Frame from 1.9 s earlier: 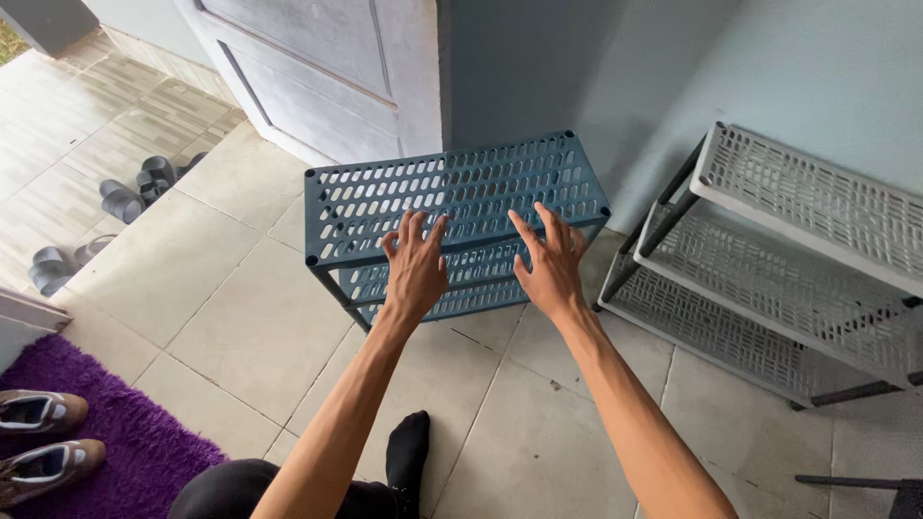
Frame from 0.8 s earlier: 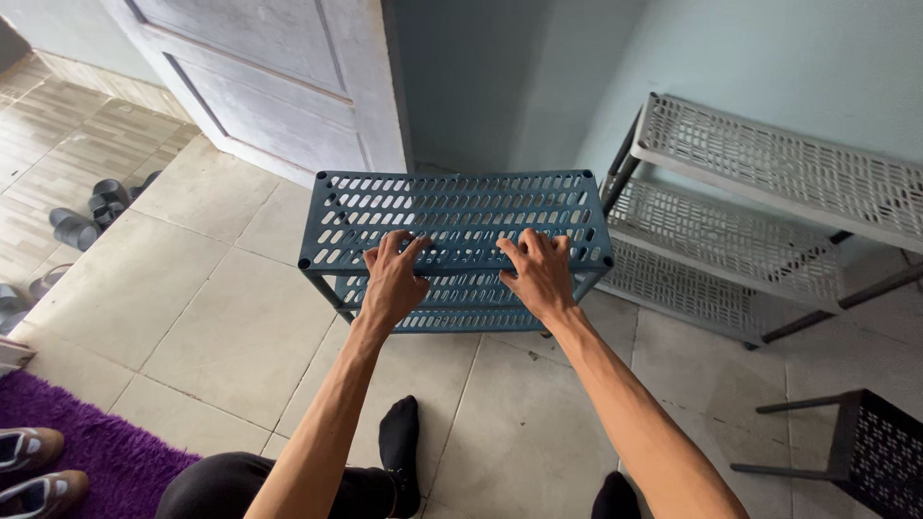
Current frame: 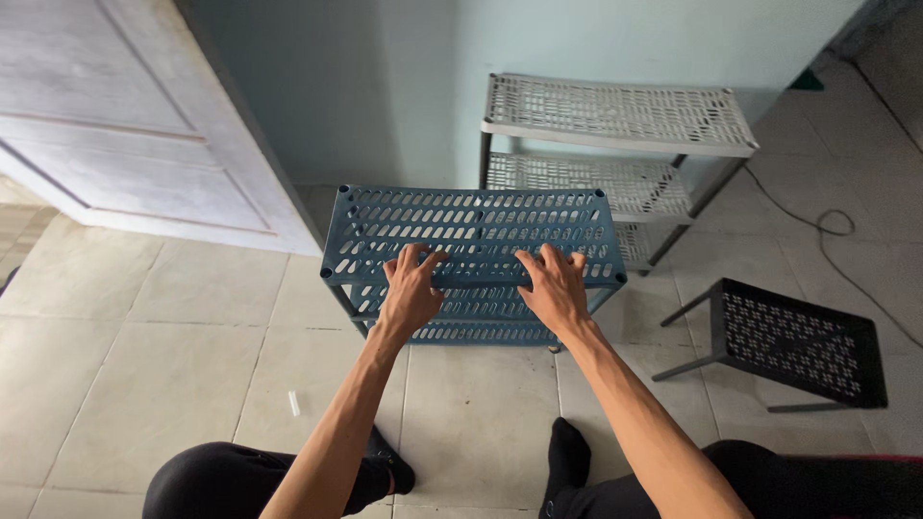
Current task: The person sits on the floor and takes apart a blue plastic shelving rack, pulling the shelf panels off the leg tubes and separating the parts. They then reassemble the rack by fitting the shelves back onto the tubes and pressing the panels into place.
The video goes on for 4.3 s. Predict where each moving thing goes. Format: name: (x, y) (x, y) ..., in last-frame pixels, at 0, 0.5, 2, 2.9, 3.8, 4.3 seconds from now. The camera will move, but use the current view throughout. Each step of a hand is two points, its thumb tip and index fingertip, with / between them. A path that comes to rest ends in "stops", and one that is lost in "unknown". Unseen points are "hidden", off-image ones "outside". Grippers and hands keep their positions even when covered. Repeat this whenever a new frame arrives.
blue plastic shelving rack: (473, 259) (571, 254) (604, 244) (608, 243) (608, 230) (607, 228)
left hand: (436, 296)/(444, 254) (524, 281)/(542, 243) (524, 262)/(544, 234) (531, 262)/(547, 224) (506, 233)/(515, 196) (468, 257)/(466, 238)
right hand: (519, 291)/(518, 254) (612, 290)/(620, 252) (645, 284)/(654, 246) (637, 267)/(630, 228) (580, 268)/(591, 216) (512, 258)/(506, 215)

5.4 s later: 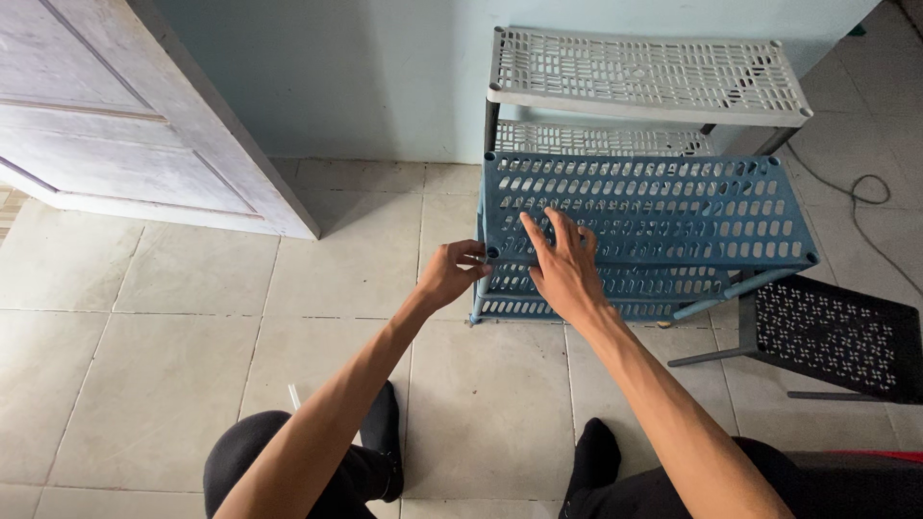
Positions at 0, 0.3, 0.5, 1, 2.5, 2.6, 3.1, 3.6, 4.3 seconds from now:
blue plastic shelving rack: (632, 234) (633, 234) (632, 236) (627, 233) (631, 236) (631, 237) (635, 238) (641, 261) (642, 249)
left hand: (489, 268)/(486, 249) (484, 269)/(482, 252) (498, 279)/(495, 256) (509, 266)/(510, 259) (504, 283)/(490, 287) (507, 281)/(488, 288) (464, 281)/(476, 248) (458, 257)/(461, 229) (461, 232)/(463, 204)
right hand: (535, 270)/(526, 216) (531, 271)/(529, 209) (533, 274)/(528, 205) (530, 270)/(525, 207) (535, 265)/(526, 203) (533, 265)/(527, 204) (541, 271)/(523, 212) (563, 310)/(550, 243) (510, 235)/(513, 193)

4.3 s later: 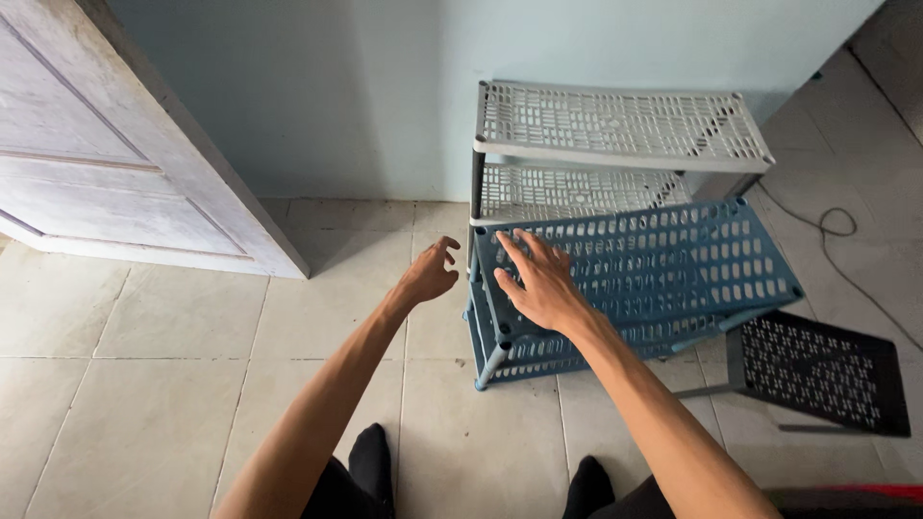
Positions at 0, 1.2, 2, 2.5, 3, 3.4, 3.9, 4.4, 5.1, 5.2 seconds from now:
blue plastic shelving rack: (623, 288) (619, 275) (619, 277) (618, 285) (629, 296) (632, 299) (605, 279) (589, 270) (606, 274) (607, 274)
left hand: (452, 272)/(454, 245) (506, 266)/(501, 269) (487, 273)/(491, 262) (463, 271)/(464, 240) (512, 306)/(483, 281) (524, 321)/(517, 306) (483, 275)/(473, 271) (465, 257)/(448, 251) (564, 311)/(605, 269) (577, 309)/(622, 273)
right hand: (499, 275)/(502, 236) (516, 222)/(525, 238) (524, 221)/(526, 227) (564, 269)/(566, 245) (618, 338)/(614, 283) (609, 339)/(615, 287) (564, 312)/(577, 269) (552, 303)/(551, 262) (657, 323)/(671, 274) (672, 327)/(693, 275)

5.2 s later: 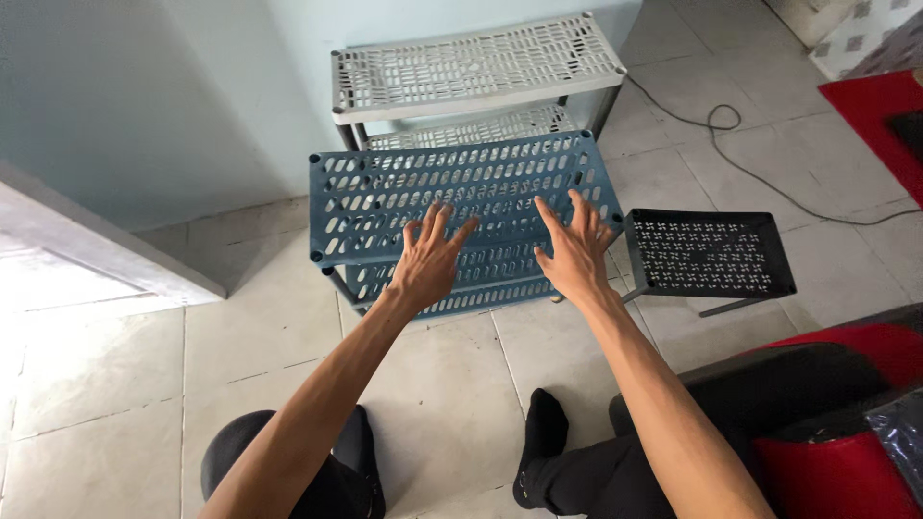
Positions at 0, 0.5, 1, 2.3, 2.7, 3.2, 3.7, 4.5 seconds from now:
blue plastic shelving rack: (463, 221) (451, 226) (410, 224) (372, 230) stops
left hand: (446, 263)/(473, 217) (437, 260)/(480, 223) (390, 257)/(432, 218) (472, 242)/(502, 200) (472, 244)/(503, 201) (466, 245)/(502, 204) stops
right hand: (537, 253)/(539, 200) (556, 248)/(571, 197) (512, 248)/(528, 201) (490, 247)/(489, 251) (489, 250)/(492, 250) (496, 237)/(491, 241) (491, 241)/(490, 247) (496, 239)/(495, 255)

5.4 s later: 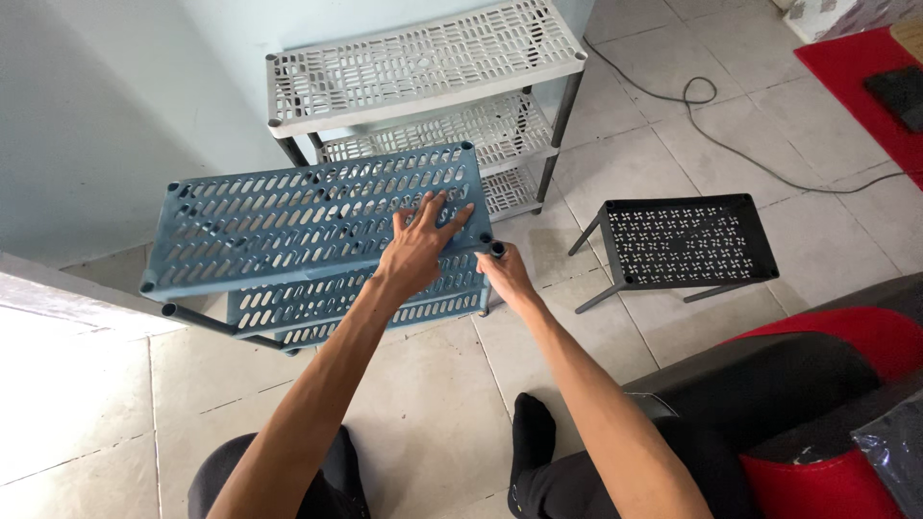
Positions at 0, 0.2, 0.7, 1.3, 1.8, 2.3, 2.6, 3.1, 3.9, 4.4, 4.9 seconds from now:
left hand: (426, 265)/(468, 209) (423, 255)/(470, 207) (441, 275)/(467, 205) (445, 154)/(438, 129) (437, 133)/(430, 144) (442, 132)/(430, 159) (440, 135)/(426, 165) (437, 136)/(427, 163) (441, 145)/(430, 168) (438, 151)/(432, 160) (449, 137)/(428, 173)
right hand: (477, 249)/(480, 268) (477, 246)/(479, 264) (521, 239)/(506, 225) (486, 154)/(483, 145) (492, 143)/(470, 150) (476, 154)/(464, 171) (475, 157)/(464, 172) (477, 152)/(468, 169) (475, 145)/(469, 164) (470, 149)/(467, 167) (467, 153)/(466, 167)

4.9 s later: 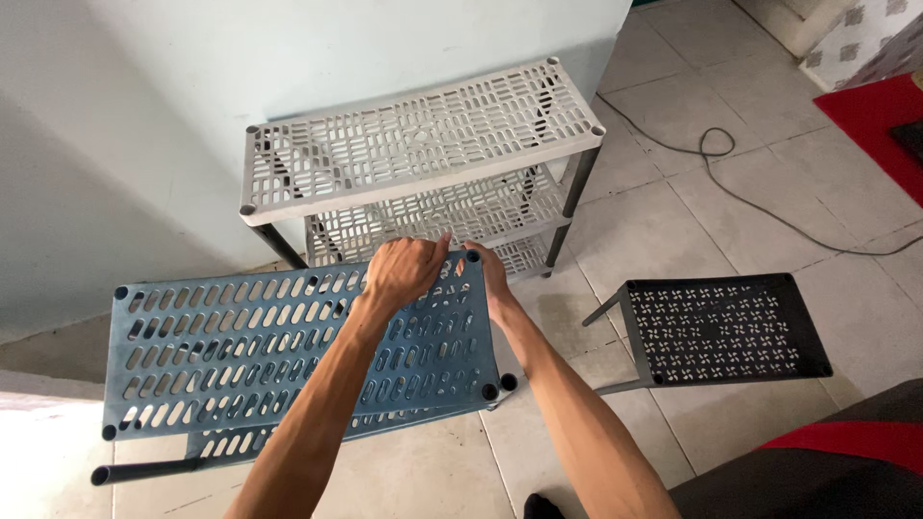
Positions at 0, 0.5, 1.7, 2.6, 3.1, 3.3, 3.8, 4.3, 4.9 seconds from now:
blue plastic shelving rack: (310, 356) (310, 355) (299, 352) (296, 367) (292, 383) (287, 384) (277, 380) (292, 382) (292, 390)
left hand: (447, 237)/(422, 273) (445, 235)/(423, 268) (443, 238)/(420, 268) (436, 247)/(415, 273) (426, 265)/(395, 290) (426, 264)/(396, 290) (428, 263)/(395, 291) (431, 261)/(395, 292) (427, 267)/(392, 300)
right hand: (468, 241)/(467, 258) (475, 242)/(467, 262) (470, 246)/(462, 267) (473, 275)/(484, 273) (467, 277)/(475, 276) (469, 278)/(470, 279) (470, 278)/(467, 277) (483, 286)/(469, 269) (457, 294)/(454, 289)

